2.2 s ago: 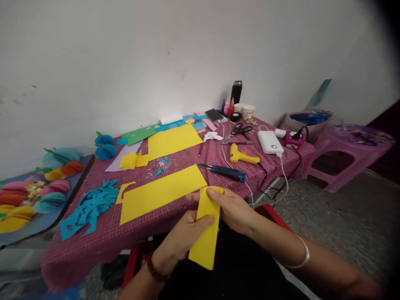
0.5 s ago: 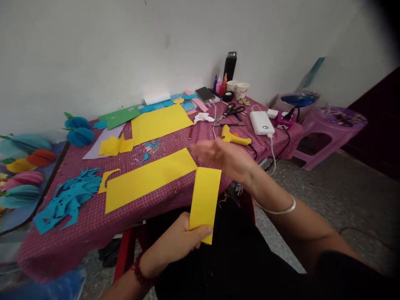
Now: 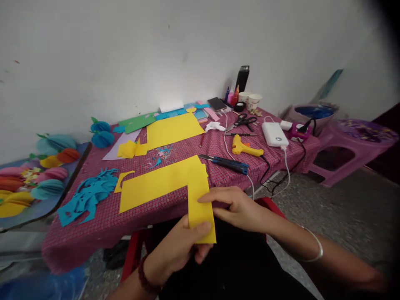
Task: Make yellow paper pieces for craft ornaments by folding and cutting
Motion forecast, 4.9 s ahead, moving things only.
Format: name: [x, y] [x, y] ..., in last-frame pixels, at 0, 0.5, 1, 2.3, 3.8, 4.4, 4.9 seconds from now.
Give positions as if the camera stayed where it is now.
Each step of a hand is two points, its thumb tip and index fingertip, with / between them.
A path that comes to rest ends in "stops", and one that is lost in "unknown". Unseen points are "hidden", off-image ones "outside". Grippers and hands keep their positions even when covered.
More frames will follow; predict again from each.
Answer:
small folded yellow paper: [201, 204] [209, 216] [197, 201] [201, 206] [208, 221] [207, 217] [211, 228]
left hand: [207, 222]/[209, 236] [196, 229]/[212, 224] [184, 197]/[185, 200] [193, 205]/[193, 197] [190, 202]/[186, 220] [195, 201]/[187, 218] [213, 225]/[204, 236]
right hand: [211, 208]/[199, 202] [208, 204]/[201, 198] [212, 216]/[212, 223] [213, 207]/[223, 217] [209, 209]/[223, 215] [205, 201]/[213, 208] [205, 219]/[216, 221]

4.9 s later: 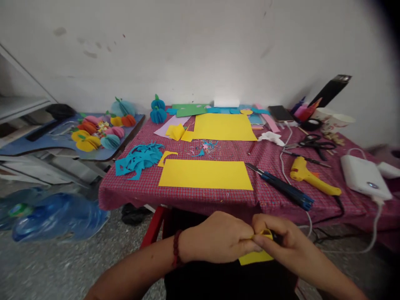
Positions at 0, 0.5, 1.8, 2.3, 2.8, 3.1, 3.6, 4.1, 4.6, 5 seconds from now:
small folded yellow paper: [257, 251] hidden [221, 193] [217, 185] [212, 177] [208, 195] [215, 204] [218, 217] stops
black scissors: [312, 143] [312, 143] [311, 139] [304, 145] [336, 139] [284, 244] [271, 246] [259, 248] [259, 243] [257, 248]
right hand: [251, 236]/[264, 246] [274, 210]/[250, 216] [323, 149]/[320, 148] [315, 138]/[312, 134] [344, 139]/[332, 141] [352, 299]/[272, 237] unknown

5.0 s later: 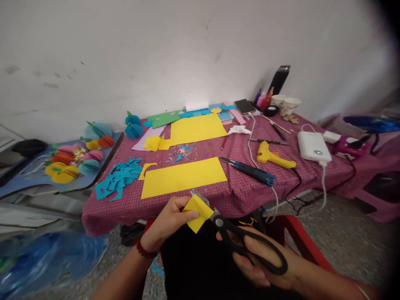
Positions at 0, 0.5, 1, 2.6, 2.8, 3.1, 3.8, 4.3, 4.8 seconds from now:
small folded yellow paper: [198, 213] [183, 207] [208, 187] [165, 142] stops
black scissors: [233, 231] [241, 153] [240, 142] stops
left hand: [199, 216]/[204, 210] [194, 211]/[195, 205] [222, 199]/[217, 184] [165, 131]/[162, 129] [161, 137]/[158, 130] [177, 167]/[179, 162] [185, 184]/[196, 178] [193, 186]/[195, 179] [172, 184]/[172, 187]
right hand: [243, 236]/[219, 237] [250, 167]/[243, 153] [237, 152]/[232, 147] unknown

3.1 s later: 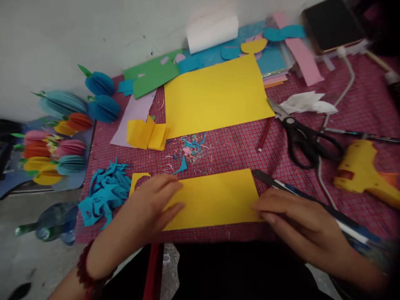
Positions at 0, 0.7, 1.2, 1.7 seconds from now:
long yellow paper strip: [203, 200] [195, 198] [191, 195] [197, 193]
left hand: [180, 201]/[184, 186] [196, 219]/[212, 206] [209, 228]/[211, 212] [175, 227]/[177, 222]
right hand: [266, 212]/[253, 207] [282, 240]/[267, 229] [244, 216]/[228, 208] [251, 213]/[250, 211]

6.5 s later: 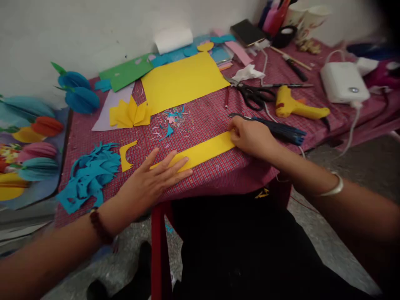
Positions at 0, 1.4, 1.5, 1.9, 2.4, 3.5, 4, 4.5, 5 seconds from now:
long yellow paper strip: [195, 155] [195, 157] [196, 157] [197, 158] [189, 157] [188, 184] [197, 226] [256, 236] [275, 240]
left hand: [162, 179]/[194, 173] [229, 192]/[206, 158] [225, 195]/[198, 162] [183, 201]/[151, 179] [190, 194]/[168, 167] [171, 247]/[191, 227] outside/[230, 291] [226, 189]/[225, 201] [246, 180]/[243, 187]
right hand: [235, 133]/[231, 129] [214, 175]/[202, 155] [214, 178]/[202, 156] [216, 177]/[200, 161] [225, 177]/[218, 146] [186, 175]/[180, 170] [183, 172]/[175, 164] [274, 212]/[223, 197] [293, 201]/[243, 193]

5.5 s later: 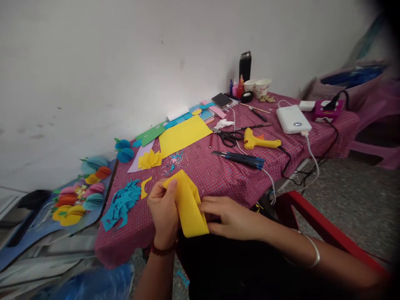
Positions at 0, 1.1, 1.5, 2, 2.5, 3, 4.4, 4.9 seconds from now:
long yellow paper strip: [188, 205] [201, 206] [203, 206] [204, 207] [187, 200] [189, 187] hidden [172, 202]
left hand: [173, 180]/[172, 187] [190, 201]/[190, 209] [192, 198]/[191, 207] [199, 197]/[194, 204] [168, 191]/[169, 192] [168, 186]/[169, 184] unknown
right hand: [205, 223]/[198, 222] [203, 191]/[207, 194] [203, 189]/[208, 194] [201, 193]/[204, 196] [211, 201]/[220, 208] [210, 183]/[214, 182] [232, 138]/[230, 135] [231, 136]/[225, 129]

